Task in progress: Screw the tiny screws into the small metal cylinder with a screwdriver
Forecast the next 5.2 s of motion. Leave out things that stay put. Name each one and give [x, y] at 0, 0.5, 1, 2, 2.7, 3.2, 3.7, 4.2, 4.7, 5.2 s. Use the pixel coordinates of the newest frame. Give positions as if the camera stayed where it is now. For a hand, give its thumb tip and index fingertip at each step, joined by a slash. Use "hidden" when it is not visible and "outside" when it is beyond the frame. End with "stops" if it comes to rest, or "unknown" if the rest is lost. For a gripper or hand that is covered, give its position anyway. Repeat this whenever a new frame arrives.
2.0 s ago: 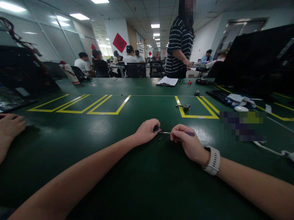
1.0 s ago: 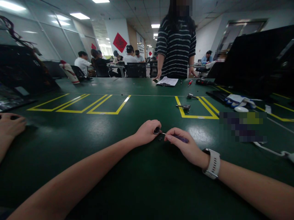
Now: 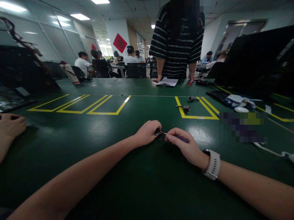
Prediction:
small metal cylinder: [157, 131] [157, 131] [157, 131] [157, 132] [156, 132] [159, 137] [155, 136] [154, 135] [156, 137] [155, 130]
purple-handled screwdriver: [176, 137] [176, 130] [177, 131] [176, 132] [178, 127] [175, 129] [171, 132] [166, 128] [182, 138] [186, 141]
left hand: [161, 132]/[159, 132] [161, 132]/[159, 132] [162, 133]/[160, 133] [162, 135]/[159, 134] [161, 137]/[160, 133] [163, 143]/[162, 139] [153, 117]/[156, 120] [147, 115]/[149, 119] [157, 140]/[161, 133] [157, 133]/[158, 124]
right hand: [168, 135]/[166, 139] [171, 129]/[170, 132] [172, 130]/[173, 134] [173, 131]/[174, 135] [176, 126]/[175, 127] [168, 129]/[165, 131] [165, 135]/[161, 132] [159, 131]/[156, 128] [176, 127]/[179, 139] [175, 134]/[179, 149]

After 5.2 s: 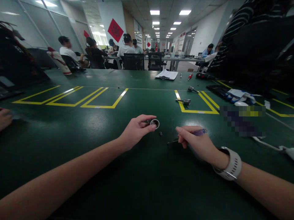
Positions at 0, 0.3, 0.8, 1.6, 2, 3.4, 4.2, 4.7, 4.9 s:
small metal cylinder: [154, 124] [154, 125] [156, 129] [157, 135] [157, 136] [156, 131] [159, 134] [157, 137] [155, 134]
purple-handled screwdriver: [187, 137] [188, 143] [186, 134] [183, 162] [182, 166] [187, 139] [186, 157] [183, 165] [194, 156]
left hand: [156, 128]/[157, 118] [155, 128]/[156, 119] [156, 131]/[156, 121] [161, 137]/[160, 127] [160, 137]/[160, 129] [159, 134]/[157, 125] [163, 136]/[162, 129] [161, 136]/[161, 131] [158, 134]/[159, 128]
right hand: [176, 129]/[180, 144] [173, 136]/[179, 150] [181, 123]/[182, 136] [168, 155]/[167, 159] [166, 157]/[168, 164] [173, 134]/[176, 146] [173, 149]/[172, 157] [169, 156]/[168, 162] [179, 146]/[175, 155]

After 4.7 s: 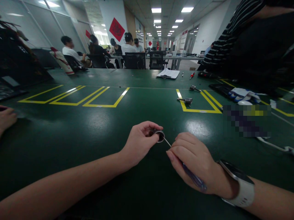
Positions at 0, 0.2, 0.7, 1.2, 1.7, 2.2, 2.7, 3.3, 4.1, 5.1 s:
small metal cylinder: [158, 136] [156, 133] [155, 121] [156, 121] [159, 128] [161, 133] [160, 136] [159, 135] [159, 135] [156, 128]
purple-handled screwdriver: [184, 164] [196, 155] [181, 132] [190, 135] [200, 143] [188, 154] [187, 158] [185, 162] [182, 164] [185, 160]
left hand: [162, 135]/[163, 130] [160, 133]/[160, 127] [157, 125]/[155, 116] [156, 124]/[155, 117] [161, 131]/[161, 121] [163, 135]/[167, 127] [162, 134]/[168, 128] [162, 134]/[167, 128] [162, 135]/[166, 128] [159, 134]/[162, 122]
right hand: [170, 155]/[169, 161] [181, 145]/[177, 154] [174, 126]/[172, 135] [176, 128]/[180, 142] [187, 133]/[183, 145] [173, 147]/[172, 154] [172, 151]/[171, 158] [171, 153]/[171, 161] [169, 156]/[169, 162] [171, 153]/[169, 157]

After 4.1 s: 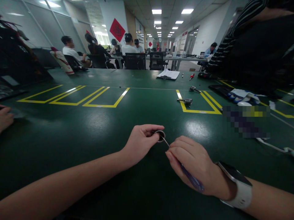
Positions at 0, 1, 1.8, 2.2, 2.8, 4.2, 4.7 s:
small metal cylinder: [159, 136] [156, 128] [159, 120] [159, 124] [160, 126] [160, 127] [160, 125]
purple-handled screwdriver: [182, 165] [185, 161] [184, 131] [184, 134] [181, 132] [180, 129] [181, 129]
left hand: [162, 135]/[166, 128] [159, 135]/[162, 122] [166, 124]/[162, 119] [166, 125]/[162, 126] [167, 127]/[162, 128] [166, 128]/[163, 128] [165, 126]/[161, 127]
right hand: [169, 156]/[169, 163] [171, 154]/[169, 158] [177, 129]/[175, 131] [177, 134]/[172, 134] [180, 129]/[175, 132] [181, 127]/[176, 130] [182, 126]/[178, 129]

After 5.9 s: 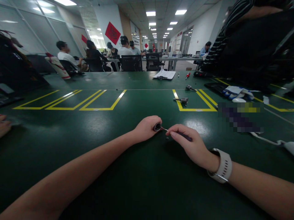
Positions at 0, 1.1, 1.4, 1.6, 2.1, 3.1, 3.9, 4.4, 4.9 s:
purple-handled screwdriver: [177, 134] [177, 127] [177, 128] [178, 127] [180, 128] [182, 128] [178, 131] [178, 132] [174, 129]
right hand: [172, 133]/[167, 136] [176, 125]/[171, 128] [177, 125]/[173, 128] [179, 124]/[175, 128] [181, 125]/[179, 129] [181, 125]/[179, 129] [176, 129]/[171, 134] [173, 129]/[168, 132] [172, 129]/[167, 129]

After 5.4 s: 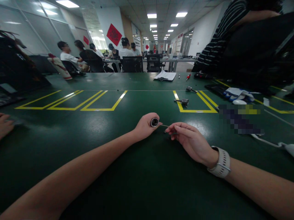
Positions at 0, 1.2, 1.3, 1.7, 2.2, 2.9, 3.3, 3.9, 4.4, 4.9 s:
small metal cylinder: [154, 122] [157, 129] [157, 128] [156, 124] [155, 126] [151, 118] [141, 118] [151, 121] [154, 134] [157, 138]
purple-handled screwdriver: [177, 128] [183, 130] [183, 130] [182, 128] [180, 126] [165, 135] [156, 170] [186, 158] [192, 150] [194, 157]
left hand: [162, 124]/[157, 124] [158, 125]/[158, 128] [159, 125]/[159, 128] [155, 124]/[156, 125] [160, 126]/[158, 127] [153, 118]/[154, 118] [143, 119]/[144, 115] [156, 126]/[156, 117] [155, 139]/[158, 128] [160, 145]/[161, 131]
right hand: [175, 127]/[170, 128] [181, 128]/[180, 132] [181, 127]/[180, 132] [179, 126]/[177, 129] [174, 126]/[171, 124] [160, 142]/[157, 136] [158, 191]/[149, 181] [185, 168]/[172, 158] [181, 136]/[191, 154] [178, 146]/[188, 165]

